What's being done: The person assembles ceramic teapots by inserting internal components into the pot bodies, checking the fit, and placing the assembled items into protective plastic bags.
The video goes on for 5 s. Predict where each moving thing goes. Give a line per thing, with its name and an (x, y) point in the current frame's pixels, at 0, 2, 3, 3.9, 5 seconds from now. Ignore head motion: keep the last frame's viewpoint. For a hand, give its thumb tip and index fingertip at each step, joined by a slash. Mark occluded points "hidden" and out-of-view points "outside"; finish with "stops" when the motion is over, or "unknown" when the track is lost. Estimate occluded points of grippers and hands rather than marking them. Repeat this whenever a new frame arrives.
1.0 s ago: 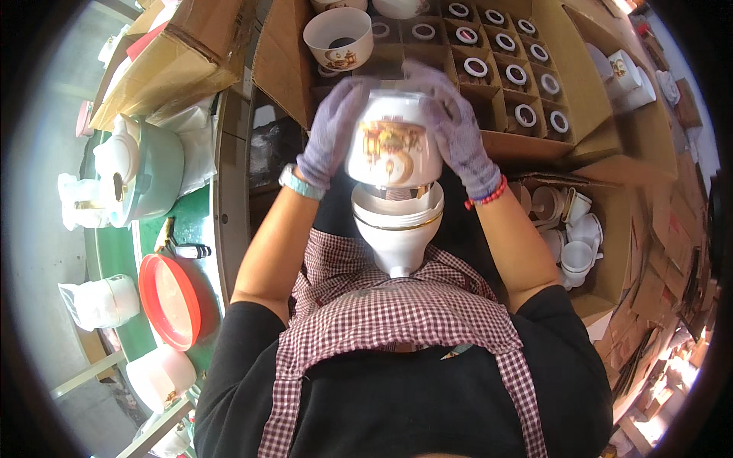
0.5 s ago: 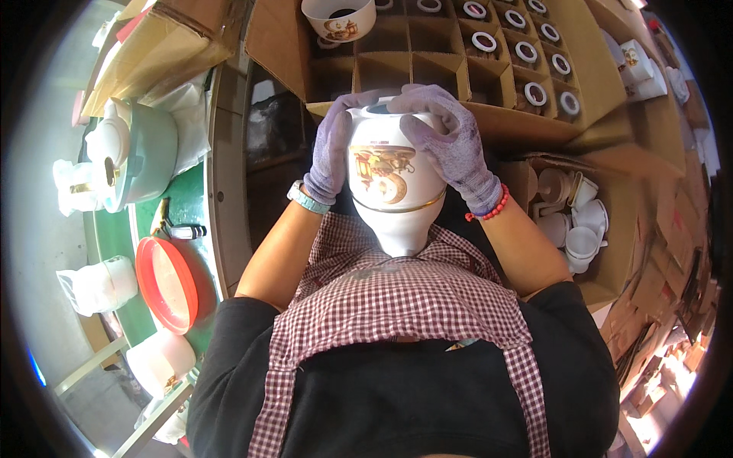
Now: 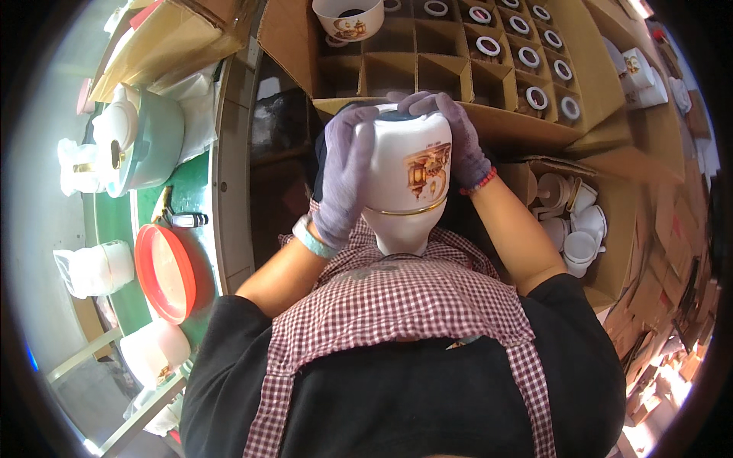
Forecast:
white teapot top with handle and gold band: (403, 229) (400, 227) (405, 214) (407, 219) (397, 217)
white teapot base shell with gold print: (407, 163) (385, 167) (396, 156) (406, 158) (454, 173)
left hand: (366, 132)/(369, 118) (346, 110)/(365, 116) (366, 95)/(380, 92) (392, 90)/(421, 99) (413, 102)/(424, 99)
right hand: (435, 103)/(413, 111) (391, 118)/(397, 120) (408, 110)/(404, 104) (451, 117)/(431, 108) (497, 159)/(484, 148)

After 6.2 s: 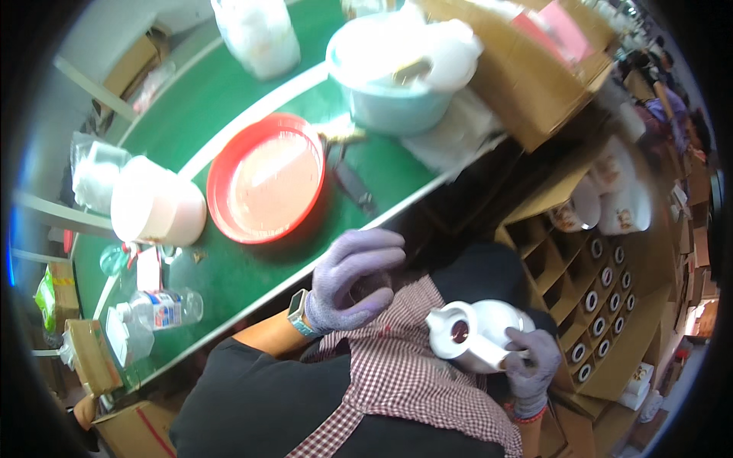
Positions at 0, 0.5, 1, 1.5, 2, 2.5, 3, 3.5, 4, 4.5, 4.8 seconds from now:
white teapot top with handle and gold band: (467, 334) (468, 330) (488, 325) (488, 302) (482, 306) (489, 312) (472, 346) (465, 337) (472, 341) stops
white teapot base shell with gold print: (507, 324) (516, 346) (517, 369) (536, 365) (541, 354) (538, 359) (558, 328) (544, 311) (532, 329) stops
white lid with gold lever: hidden (440, 38) (483, 299) (476, 270) (466, 261) (459, 266) (442, 352) (437, 347) (437, 354) stops
light blue basin of lids: (392, 78) (392, 78) (392, 78) (392, 78) (392, 78) (392, 78) (392, 78) (392, 78) (392, 78) (376, 66) (371, 57)
stack of clear plastic bags: (456, 132) (456, 132) (456, 132) (456, 132) (456, 132) (456, 132) (456, 132) (456, 132) (456, 132) (446, 107) (449, 114)
left hand: (387, 288)/(394, 251) (441, 71)/(446, 8) (507, 334)/(534, 292) (502, 291)/(528, 258) (494, 296)/(507, 270) (497, 281)/(493, 277) (480, 225)/(500, 195) (417, 130)/(414, 125) (446, 138)/(439, 115) (351, 77)/(359, 55) (344, 77)/(346, 54)
right hand: (507, 354)/(513, 334) (508, 357)/(521, 337) (517, 356)/(538, 337) (477, 349)/(508, 333) (497, 351)/(523, 335) (477, 360)/(507, 341) (492, 368)/(498, 346) (478, 361)/(479, 334) (464, 180)/(479, 152) (429, 137)/(427, 136) (487, 153)/(486, 153)

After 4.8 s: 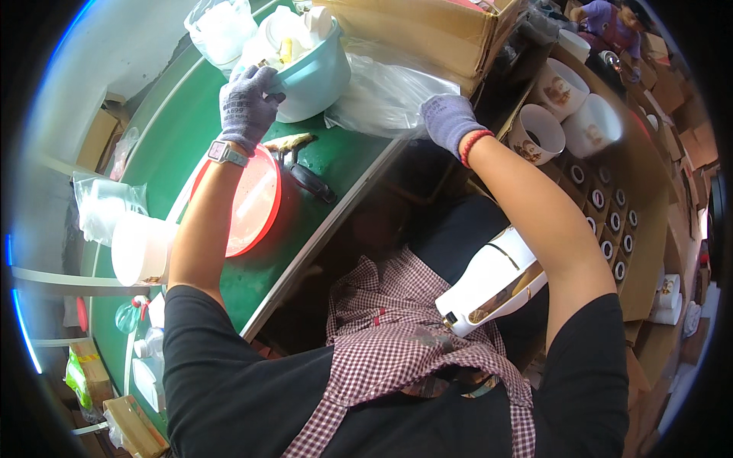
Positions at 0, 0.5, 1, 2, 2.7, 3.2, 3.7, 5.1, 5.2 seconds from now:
white teapot top with handle and gold band: (481, 292) (481, 292) (481, 292) (481, 292) (481, 292) (481, 292) (486, 295) (123, 124) (121, 147)
white teapot base shell with gold print: (515, 243) (515, 243) (515, 243) (515, 243) (515, 243) (515, 243) (533, 261) (135, 89) (136, 120)
clear plastic bag: hidden hidden (415, 99) (421, 114) (563, 157) (532, 242) (535, 254) (134, 102) (128, 130)
left hand: (281, 95)/(276, 75) (296, 103)/(291, 75) (427, 229)/(429, 215) (442, 172)/(435, 151) (499, 137)/(513, 127) (501, 260)/(487, 254) (521, 251)/(519, 249) (128, 97)/(125, 84) (140, 80)/(138, 69)
right hand: (432, 119)/(432, 120) (388, 126)/(398, 109) (393, 128)/(403, 115) (437, 103)/(441, 104) (625, 225)/(610, 199) (542, 314)/(546, 306) (475, 355)/(487, 329) (598, 342)/(594, 333) (602, 346)/(599, 338)

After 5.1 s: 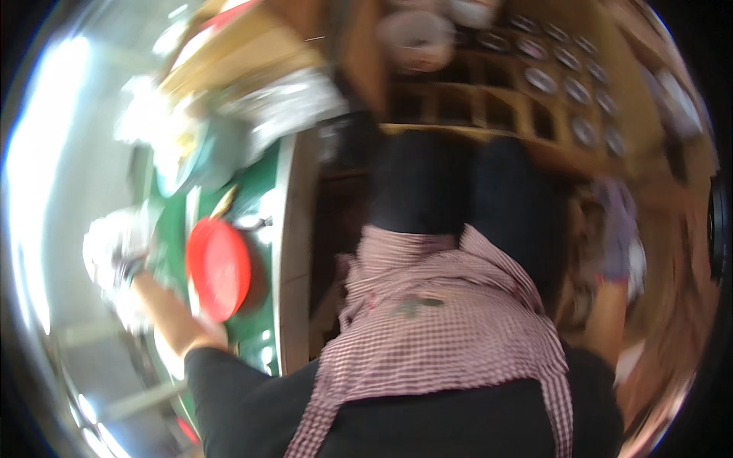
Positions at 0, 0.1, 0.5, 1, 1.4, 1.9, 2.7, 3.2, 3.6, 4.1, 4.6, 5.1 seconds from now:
white teapot top with handle and gold band: (120, 261) (130, 276) (132, 260) (136, 235) (142, 210) stops
white teapot base shell with gold print: (112, 235) (128, 253) (130, 234) (134, 209) (139, 190) stops
clear plastic bag: (118, 243) (129, 263) (132, 245) (137, 221) (143, 200) stops
white teapot top with handle and gold band: hidden hidden (564, 226) (584, 249) (568, 247) (394, 284) (425, 281) (412, 275) (407, 281) (381, 243) (261, 180) (167, 276)
left hand: (110, 243)/(103, 237) (110, 227)/(105, 222) (88, 195)/(74, 196) (206, 139)/(189, 104) (494, 261)/(514, 108) (364, 306)/(362, 236) (402, 307)/(375, 222) (395, 292)/(374, 219) (385, 304)/(376, 233) (373, 261)/(376, 199) (305, 240)/(276, 224) (319, 259)/(318, 243)
right hand: (610, 185)/(602, 177) (620, 186)/(612, 180) (561, 229)/(571, 228) (599, 244)/(601, 236) (623, 224)/(585, 180) (476, 268)/(451, 207) (468, 276)/(505, 232) (447, 261)/(467, 222) (447, 269)/(456, 236) (391, 228)/(372, 181) (281, 204)/(283, 141) (187, 279)/(164, 267)

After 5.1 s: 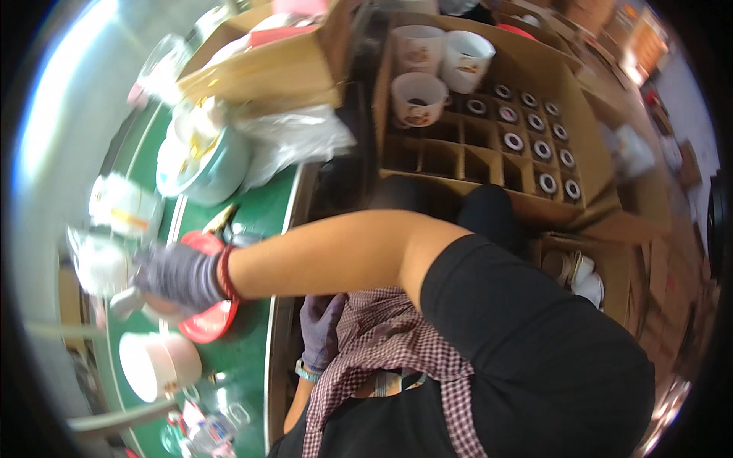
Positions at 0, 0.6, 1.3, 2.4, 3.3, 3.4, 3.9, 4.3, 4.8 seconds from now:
white teapot top with handle and gold band: (155, 300) (513, 125) (576, 212) (473, 250) (449, 227) (450, 230) (435, 244) (430, 255) (455, 254)
silvery glass flask liner: hidden hidden (525, 116) (418, 266) (449, 232) (449, 235) (433, 251) (392, 236) (461, 216)
left hand: (341, 297)/(337, 281) (485, 161)/(477, 140) (510, 127)/(508, 92) (419, 299)/(396, 254) (393, 244)/(413, 218) (393, 246)/(414, 217) (396, 239)/(408, 222) (375, 213)/(379, 203) (463, 190)/(449, 196)
right hand: (178, 308)/(152, 288) (528, 172)/(522, 155) (586, 246)/(588, 233) (504, 244)/(489, 225) (475, 269)/(498, 175) (475, 269)/(496, 176) (468, 276)/(472, 186) (447, 288)/(457, 251) (445, 126)/(447, 120)

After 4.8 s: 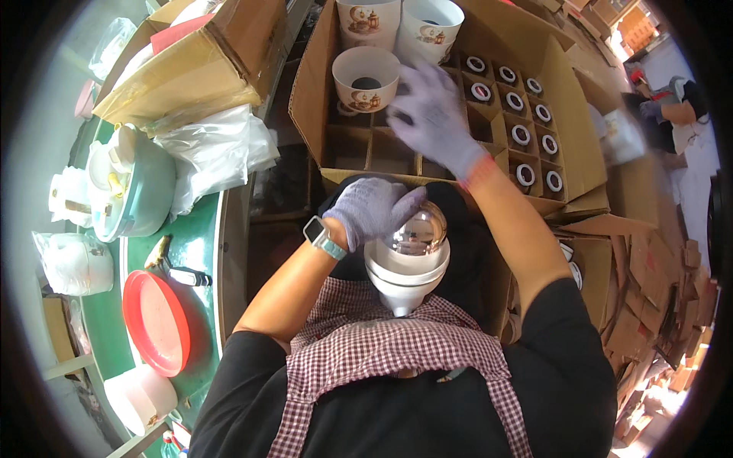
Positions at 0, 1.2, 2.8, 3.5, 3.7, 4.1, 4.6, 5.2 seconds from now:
white teapot top with handle and gold band: (407, 275) (410, 295) (414, 286) (401, 298) (412, 294) (415, 297) (404, 290) (391, 289)
white teapot base shell with gold print: (366, 79) (410, 238) (417, 229) (397, 239) (414, 233) (420, 248) (467, 262) (481, 273)
left hand: (416, 200)/(400, 203) (393, 187)/(403, 179) (399, 178)/(400, 166) (396, 179)/(413, 178) (401, 190)/(400, 174) (413, 203)/(432, 196) (404, 215)/(398, 192) (358, 263)/(365, 235)
right hand: (396, 118)/(398, 109) (424, 220)/(427, 200) (446, 176)/(418, 180) (418, 213)/(416, 193) (456, 192)/(426, 193) (450, 219)/(434, 218) (498, 256)/(498, 245) (506, 264)/(508, 255)

